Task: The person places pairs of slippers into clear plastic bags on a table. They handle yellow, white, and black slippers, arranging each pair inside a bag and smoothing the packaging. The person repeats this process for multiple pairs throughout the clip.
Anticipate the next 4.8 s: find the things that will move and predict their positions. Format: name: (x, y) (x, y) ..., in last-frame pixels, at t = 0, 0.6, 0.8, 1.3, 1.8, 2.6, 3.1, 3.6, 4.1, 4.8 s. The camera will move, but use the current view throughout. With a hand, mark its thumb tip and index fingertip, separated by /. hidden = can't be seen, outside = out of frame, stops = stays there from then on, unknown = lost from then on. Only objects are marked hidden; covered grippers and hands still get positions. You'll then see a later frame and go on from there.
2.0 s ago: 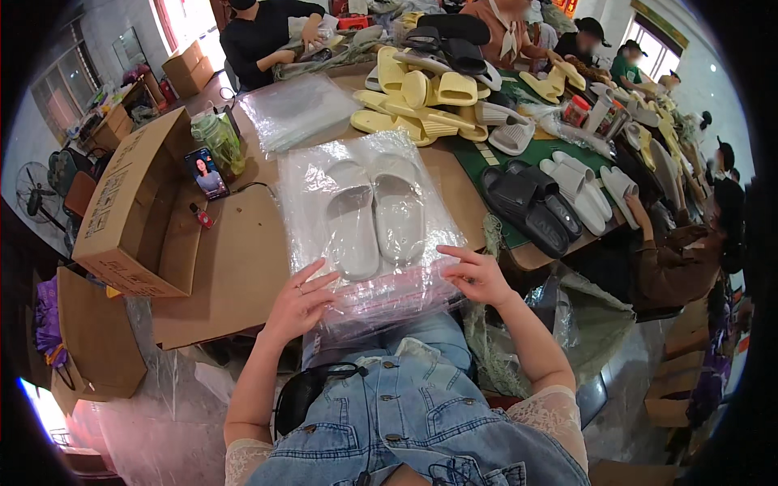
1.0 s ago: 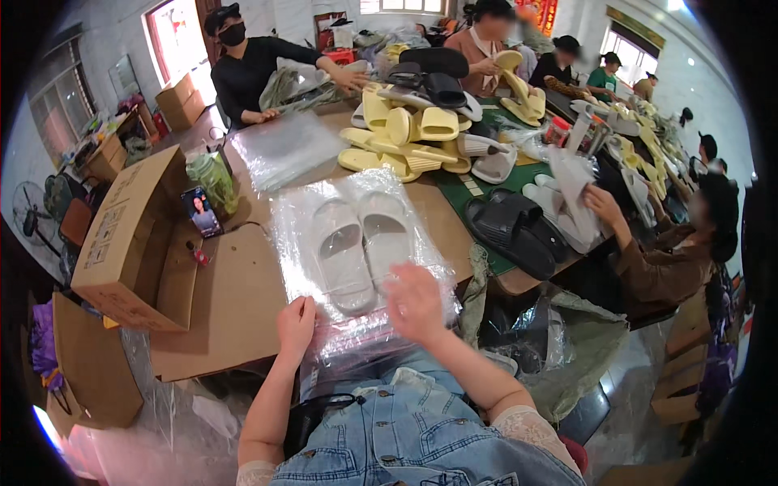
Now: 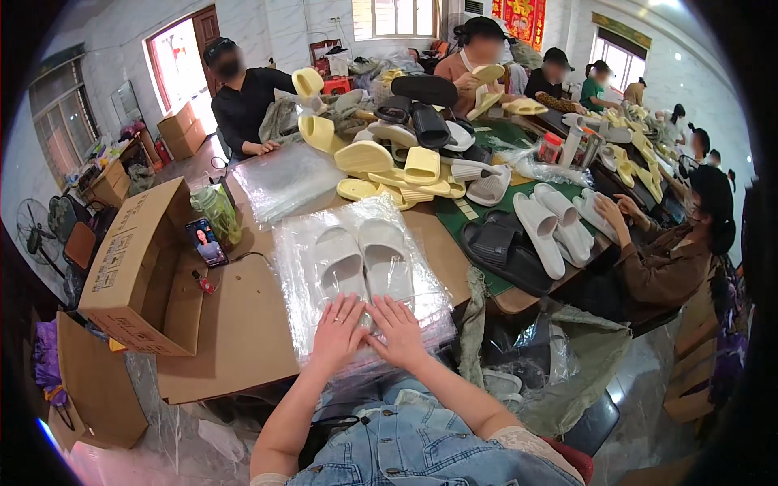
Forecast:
left hand: (363, 329)/(363, 303) (356, 329)/(352, 305) (357, 330)/(352, 306) (359, 329)/(352, 307) (359, 329)/(352, 307) (361, 328)/(353, 308) (280, 290)/(272, 278) (242, 279)/(241, 278) (256, 260)/(259, 259) (373, 380)/(394, 373)
right hand: (366, 337)/(370, 306) (391, 324)/(401, 297) (392, 325)/(402, 298) unknown

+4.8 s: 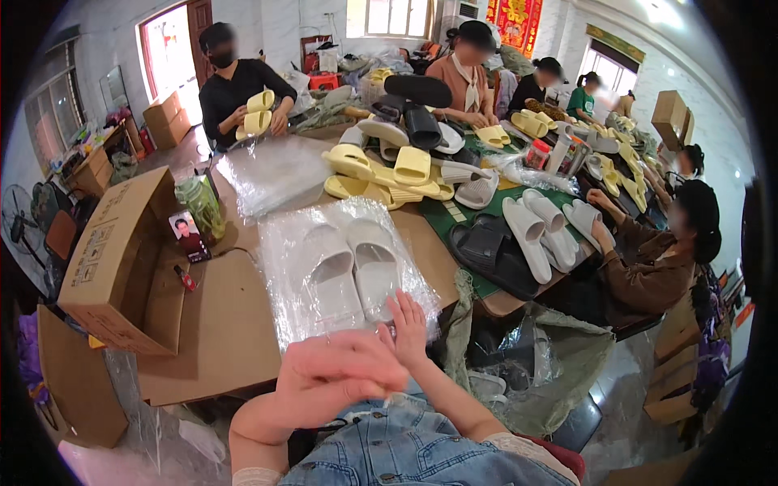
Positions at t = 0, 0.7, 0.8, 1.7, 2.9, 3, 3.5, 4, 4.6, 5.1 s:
left hand: (377, 387)/(400, 380) outside outside (361, 341)/(360, 309) (349, 339)/(344, 312) stops

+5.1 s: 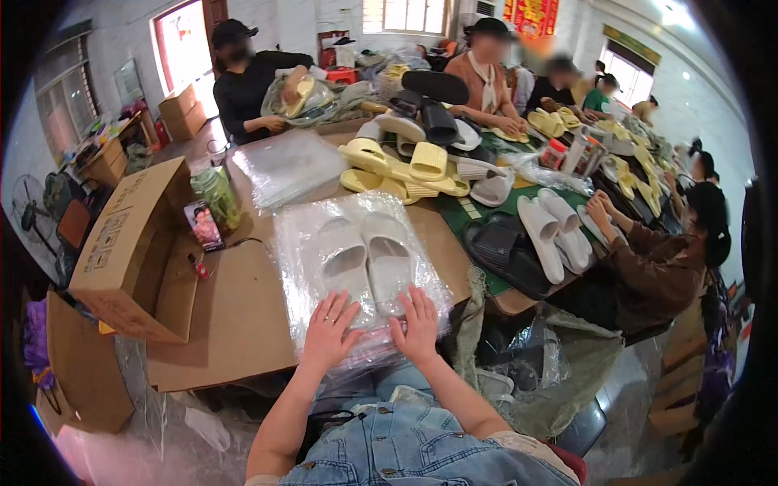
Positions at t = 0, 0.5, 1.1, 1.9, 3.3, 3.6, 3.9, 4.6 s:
right hand: (393, 320)/(403, 294) (391, 321)/(403, 293) (391, 320)/(403, 294) (392, 320)/(403, 294) (391, 321)/(403, 294) (391, 320)/(403, 294) (392, 320)/(404, 294) (381, 298)/(395, 279)

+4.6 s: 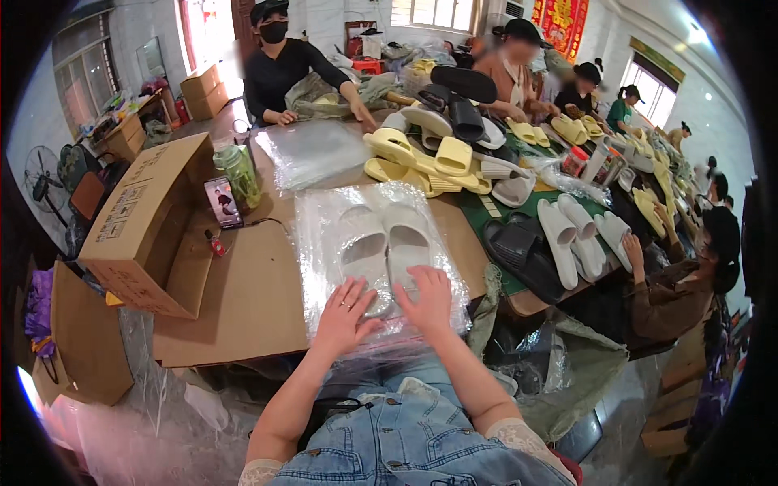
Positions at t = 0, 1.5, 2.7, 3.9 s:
bagged pair of white slippers: (385, 255) (531, 381) (538, 358) (538, 358)
pair of white slippers: (569, 239) (569, 239) (499, 282) (438, 343)
left hand: (376, 321)/(373, 294) (367, 307)/(344, 276) (374, 318)/(360, 283) (374, 291)/(375, 284)
right hand: (398, 288)/(413, 271) (542, 371)/(547, 370) (515, 275)/(514, 259) (454, 341)/(452, 325)

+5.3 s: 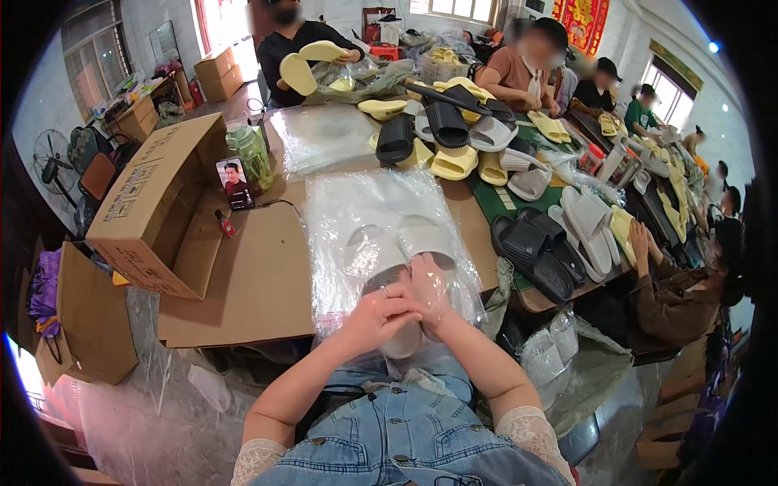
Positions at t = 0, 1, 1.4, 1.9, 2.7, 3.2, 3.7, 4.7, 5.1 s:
pair of white slippers: (399, 273) (399, 255) (398, 255) (397, 258) (400, 257) (402, 258) (394, 248) stops
left hand: (416, 318)/(423, 311) (366, 281)/(367, 277) (349, 275)/(352, 277) (430, 401)/(505, 439) (235, 277)/(252, 272) (291, 249)/(304, 244) (396, 337)/(407, 279) (341, 327)/(355, 310) (348, 335)/(359, 324)
right hand: (401, 273)/(408, 268) (398, 244)/(409, 244) (395, 243)/(406, 241) (394, 243)/(405, 244) (398, 243)/(409, 243) (402, 245)/(412, 245) (393, 240)/(401, 231) (469, 316)/(458, 301) (470, 313)/(479, 310)

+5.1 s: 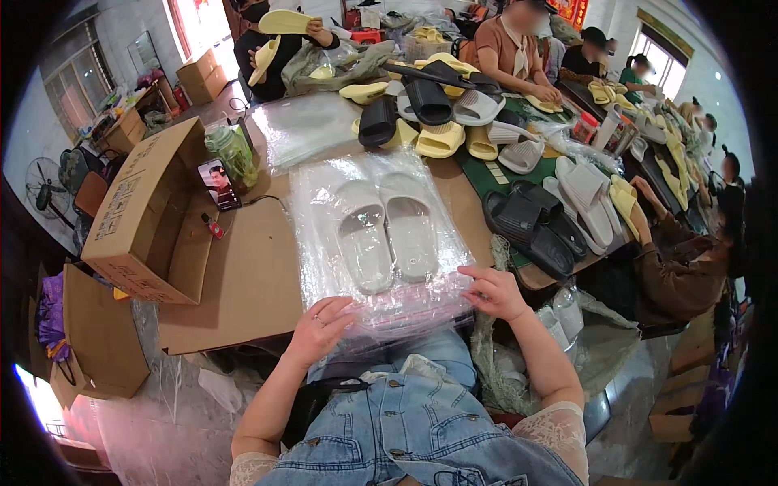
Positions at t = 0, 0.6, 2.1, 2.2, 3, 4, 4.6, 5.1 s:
clear plastic bag: (381, 241) (380, 235) (377, 227) (377, 227) (378, 226) (378, 220) stops
left hand: (343, 326)/(352, 315) (331, 284)/(331, 297) (371, 296)/(360, 263) (372, 297)/(360, 264) (365, 297)/(355, 267) (365, 305)/(353, 273) (366, 325)/(359, 287) (353, 308)/(355, 283)
right hand: (467, 295)/(476, 291) (460, 260)/(463, 259) (407, 287)/(421, 253) (407, 287)/(420, 253) (416, 276)/(428, 246) (371, 232)/(396, 228) (374, 238)/(390, 237) (382, 242)/(393, 233)

